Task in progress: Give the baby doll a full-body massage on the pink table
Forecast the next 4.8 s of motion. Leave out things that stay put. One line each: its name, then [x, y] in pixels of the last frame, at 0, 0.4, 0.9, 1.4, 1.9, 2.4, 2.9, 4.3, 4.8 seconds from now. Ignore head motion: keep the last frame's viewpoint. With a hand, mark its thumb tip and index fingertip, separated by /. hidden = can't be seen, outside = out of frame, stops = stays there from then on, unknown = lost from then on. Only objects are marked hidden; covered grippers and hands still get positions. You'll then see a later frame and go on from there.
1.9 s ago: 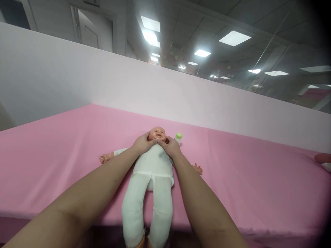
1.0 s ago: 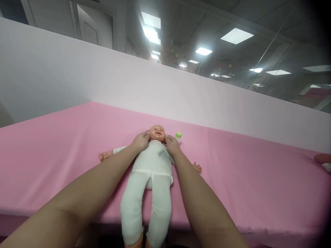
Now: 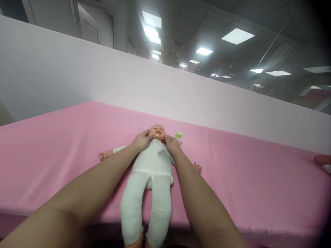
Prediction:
left hand: [153, 133]/[154, 131] [155, 133]/[154, 132] [159, 138]/[154, 134] [159, 138]/[154, 133] [155, 135]/[153, 132] [152, 131]/[155, 132] [159, 137]/[155, 133] [160, 137]/[155, 133] [156, 135]/[154, 133]
right hand: [164, 134]/[161, 138] [162, 135]/[162, 138] [157, 139]/[161, 138] [157, 139]/[162, 138] [161, 137]/[160, 136] [165, 134]/[161, 138] [159, 138]/[161, 138] stops

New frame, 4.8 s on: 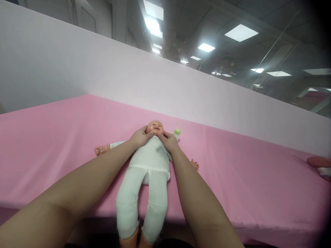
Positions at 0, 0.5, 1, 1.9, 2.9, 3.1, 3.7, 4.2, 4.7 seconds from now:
left hand: [154, 131]/[152, 129] [150, 126]/[153, 128] [157, 133]/[153, 130] [153, 129]/[153, 129] [152, 130]/[152, 128] [150, 127]/[152, 128] [156, 133]/[152, 130] [150, 127]/[152, 128] [156, 133]/[152, 130]
right hand: [158, 133]/[158, 132] [163, 129]/[159, 133] [156, 134]/[159, 133] [163, 129]/[159, 134] [160, 132]/[158, 133] [163, 130]/[159, 134] [156, 134]/[160, 134] [160, 131]/[158, 132] [157, 133]/[160, 134]

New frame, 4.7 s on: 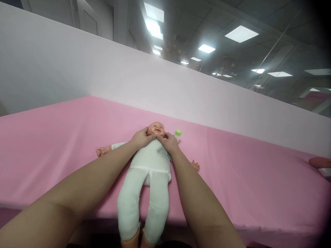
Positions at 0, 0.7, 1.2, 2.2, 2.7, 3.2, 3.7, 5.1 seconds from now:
left hand: [157, 134]/[153, 131] [152, 129]/[154, 130] [157, 135]/[153, 131] [150, 123]/[150, 124] [175, 113]/[174, 120] [174, 117]/[178, 124] [154, 113]/[161, 115] [120, 115]/[137, 118]
right hand: [157, 134]/[161, 135] [164, 131]/[160, 133] [156, 135]/[161, 136] [171, 131]/[169, 131] [173, 138]/[177, 128] [174, 135]/[176, 127] [176, 133]/[178, 125] [120, 156]/[126, 135]

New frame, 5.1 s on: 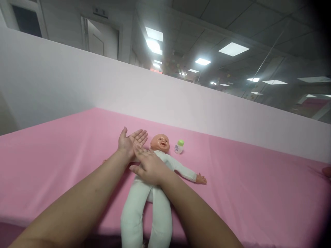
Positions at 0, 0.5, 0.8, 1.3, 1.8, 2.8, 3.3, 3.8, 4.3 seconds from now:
left hand: [127, 127]/[142, 129] [135, 129]/[150, 133] [129, 128]/[145, 131] [144, 129]/[154, 135] [148, 144]/[149, 147] [167, 176]/[172, 170] [153, 154]/[155, 153] [152, 153]/[151, 157] [159, 186]/[170, 185]
right hand: [129, 168]/[133, 146] [133, 162]/[142, 142] [128, 170]/[133, 147] [146, 156]/[150, 139] [144, 211]/[132, 188] [168, 155]/[166, 160] [157, 179]/[148, 172] [152, 184]/[147, 167] [167, 158]/[162, 155]

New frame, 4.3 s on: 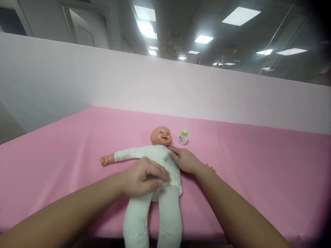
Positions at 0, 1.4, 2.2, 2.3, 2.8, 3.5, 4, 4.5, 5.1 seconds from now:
baby doll in white outfit: [157, 177] [158, 178] [160, 176] [159, 177] [159, 177] [158, 176] [159, 169] [160, 161] [159, 160]
left hand: [162, 185]/[173, 183] [152, 150]/[155, 147] [168, 191]/[182, 182] [166, 175]/[175, 163] [157, 153]/[158, 144] [152, 150]/[151, 146] [156, 152]/[152, 147] [138, 146]/[138, 142] [132, 141]/[124, 133]
right hand: [169, 151]/[164, 148] [154, 189]/[148, 164] [171, 150]/[169, 152] [171, 150]/[168, 151] [164, 164]/[158, 157] [169, 152]/[168, 149] [168, 154]/[171, 145] [186, 146]/[187, 143] [189, 148]/[196, 143]

